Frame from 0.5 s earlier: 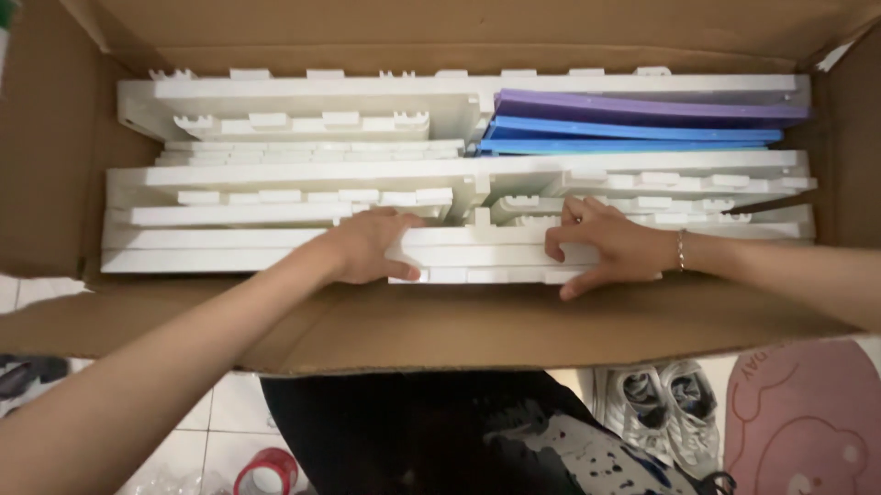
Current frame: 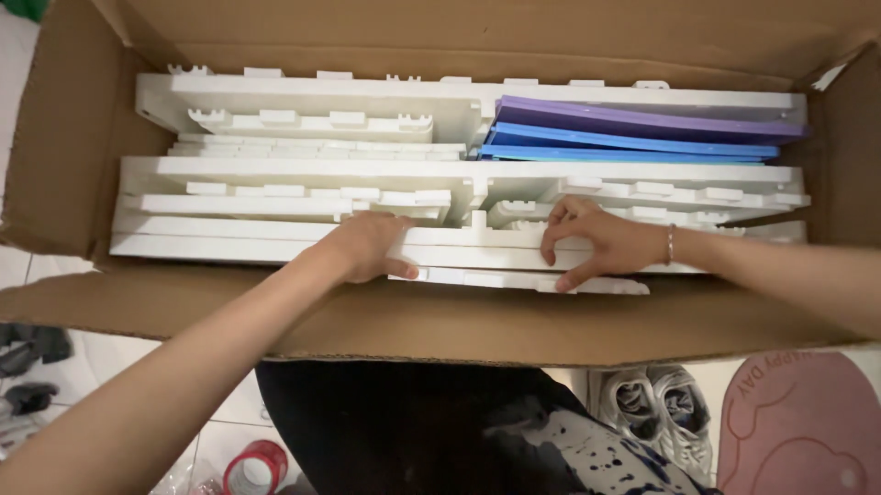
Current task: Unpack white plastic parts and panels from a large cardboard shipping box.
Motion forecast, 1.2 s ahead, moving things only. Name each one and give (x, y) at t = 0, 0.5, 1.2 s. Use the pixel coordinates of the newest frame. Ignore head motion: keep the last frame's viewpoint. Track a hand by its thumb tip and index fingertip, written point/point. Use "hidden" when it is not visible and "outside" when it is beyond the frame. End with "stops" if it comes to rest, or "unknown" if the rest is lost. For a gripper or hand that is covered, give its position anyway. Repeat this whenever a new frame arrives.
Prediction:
large cardboard box: (454, 193) (454, 193) (491, 106)
small white plastic panel: (518, 279) (506, 267) (519, 224)
left hand: (412, 278)/(409, 225) (403, 264)/(400, 222) (154, 83)/(133, 85)
right hand: (564, 295)/(554, 270) (547, 276)/(550, 259) (789, 156)/(800, 147)

